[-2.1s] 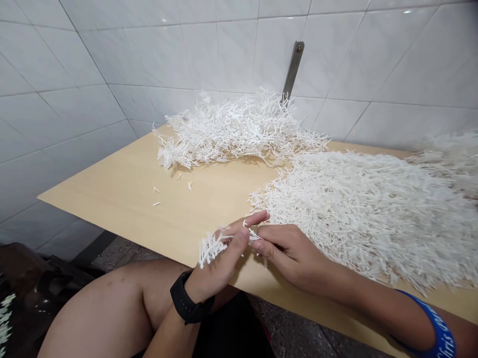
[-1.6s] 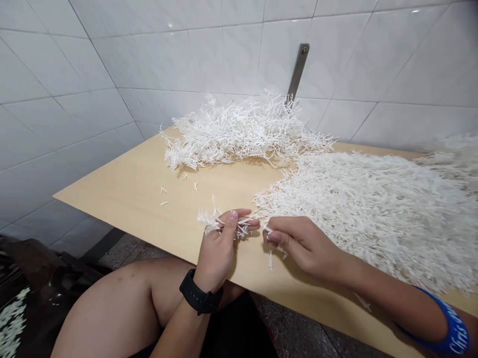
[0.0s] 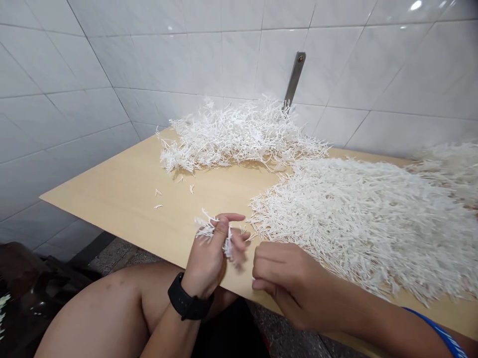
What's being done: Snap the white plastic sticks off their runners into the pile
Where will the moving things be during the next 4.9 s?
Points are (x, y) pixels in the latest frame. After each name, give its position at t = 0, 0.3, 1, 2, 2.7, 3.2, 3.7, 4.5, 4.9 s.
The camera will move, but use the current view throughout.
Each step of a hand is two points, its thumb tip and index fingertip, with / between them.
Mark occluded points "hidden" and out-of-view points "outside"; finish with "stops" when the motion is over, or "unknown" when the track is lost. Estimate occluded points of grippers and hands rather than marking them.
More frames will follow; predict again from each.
white plastic runner with sticks: (217, 234) (205, 230) (239, 233) (260, 226) (257, 235) (246, 232) (217, 221) (249, 222) (260, 240)
left hand: (232, 217)/(246, 221) (211, 212)/(226, 208) (250, 233)/(249, 217) (250, 234)/(249, 236) (259, 239)/(268, 232) (252, 233)/(264, 237) (230, 220)/(236, 233) (256, 242)/(267, 224) (258, 245)/(278, 238)
right hand: (257, 274)/(262, 295) (274, 236)/(252, 229) (267, 242)/(256, 235) (281, 227)/(274, 206) (264, 236)/(263, 244) (256, 247)/(260, 255) (264, 266)/(270, 281) (260, 246)/(253, 244) (256, 257)/(257, 263)

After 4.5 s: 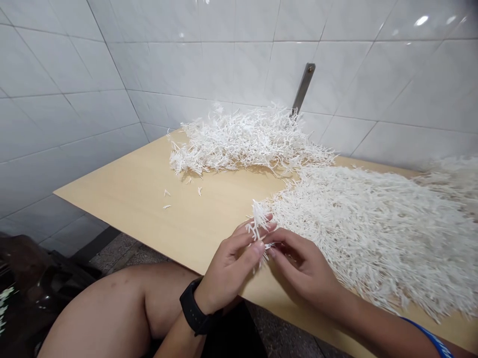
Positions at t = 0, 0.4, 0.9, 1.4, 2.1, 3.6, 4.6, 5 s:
white plastic runner with sticks: (259, 227) (270, 245) (251, 225) (259, 250) (268, 238) (255, 227) (244, 234) (216, 220)
left hand: (267, 247)/(278, 229) (269, 249)/(289, 244) (247, 228)/(261, 229) (262, 239)/(276, 243) (266, 242)/(282, 250) (259, 237)/(274, 231) (261, 239)/(278, 238) (235, 222)/(248, 241)
right hand: (269, 250)/(263, 248) (266, 262)/(266, 268) (274, 262)/(265, 268) (264, 266)/(276, 285) (263, 259)/(272, 277) (263, 259)/(259, 259) (263, 264)/(258, 259) (271, 291)/(291, 310)

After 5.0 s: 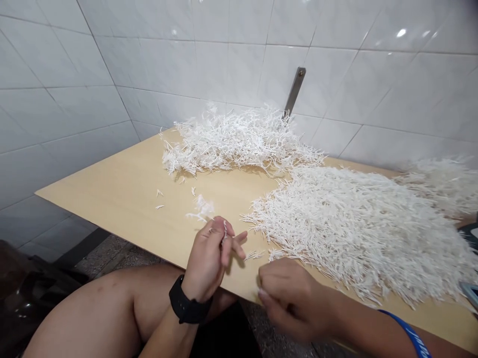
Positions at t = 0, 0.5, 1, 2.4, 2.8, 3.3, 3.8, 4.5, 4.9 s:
white plastic runner with sticks: (210, 219) (230, 224) (237, 240) (269, 242) (242, 255) (232, 243) (221, 232) (244, 248) (250, 256)
left hand: (228, 221)/(241, 239) (242, 228)/(256, 228) (262, 246)/(264, 239) (260, 251)/(252, 213) (269, 259)/(267, 222) (245, 235)/(262, 248) (228, 224)/(247, 220) (254, 250)/(272, 225) (253, 241)/(271, 245)
right hand: (263, 286)/(281, 303) (276, 235)/(262, 230) (267, 242)/(261, 244) (287, 223)/(281, 226) (268, 238)/(262, 244) (256, 272)/(266, 293) (267, 250)/(262, 254) (261, 267)/(256, 251) (258, 275)/(275, 298)

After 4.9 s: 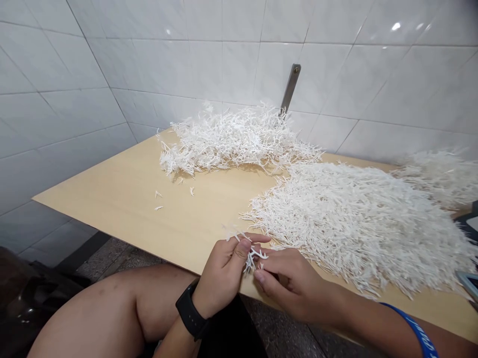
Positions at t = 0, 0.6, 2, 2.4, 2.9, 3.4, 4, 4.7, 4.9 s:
white plastic runner with sticks: (249, 253) (229, 232) (245, 247) (241, 248) (219, 228) (242, 240) (248, 253) (234, 229) (234, 233)
left hand: (252, 238)/(270, 241) (231, 225)/(248, 214) (260, 247)/(273, 227) (253, 241)/(270, 239) (233, 226)/(246, 235) (250, 240)/(267, 224) (248, 237)/(262, 248) (242, 227)/(258, 227) (244, 227)/(254, 223)
right hand: (258, 271)/(275, 293) (272, 243)/(253, 233) (261, 250)/(253, 257) (260, 262)/(266, 278) (272, 243)/(260, 242) (253, 265)/(245, 256) (261, 278)/(273, 296) (265, 240)/(259, 240) (268, 237)/(259, 232)

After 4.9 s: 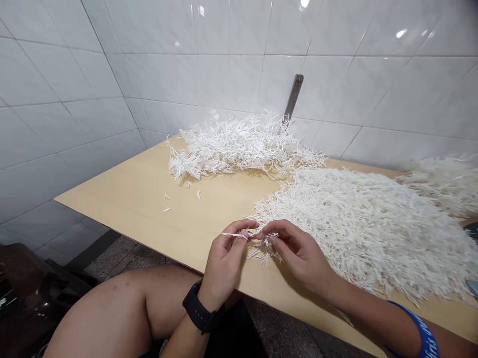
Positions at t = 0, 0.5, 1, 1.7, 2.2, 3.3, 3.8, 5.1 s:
white plastic runner with sticks: hidden hidden hidden (164, 149) (168, 107) (214, 201) (189, 212) (238, 226)
small clump of white plastic runners: hidden hidden hidden hidden hidden (229, 182) (223, 190) (223, 190)
left hand: (249, 229)/(258, 225) (243, 221)/(248, 221) unknown
right hand: (272, 239)/(263, 234) (291, 244)/(270, 220) (267, 287)/(252, 288) unknown

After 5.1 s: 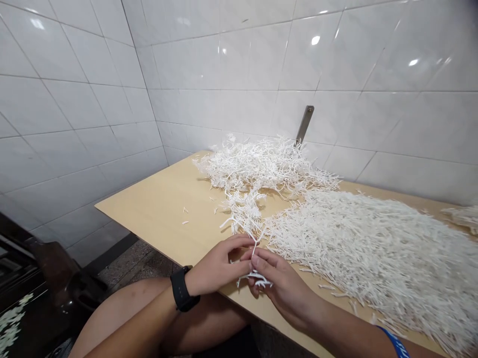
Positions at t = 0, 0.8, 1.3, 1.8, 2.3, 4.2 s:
white plastic runner with sticks: (252, 244) (256, 249) (234, 260) (209, 240) (213, 233) (126, 232)
left hand: (257, 263)/(261, 248) (242, 193)/(259, 206) (234, 223)/(233, 227) (175, 212)/(175, 205) (189, 217)/(181, 206) (139, 217)/(138, 226)
right hand: (252, 257)/(245, 264) (249, 281)/(251, 292) (252, 297)/(252, 322) (253, 280)/(255, 306) (267, 262)/(254, 269) (244, 303)/(229, 279)

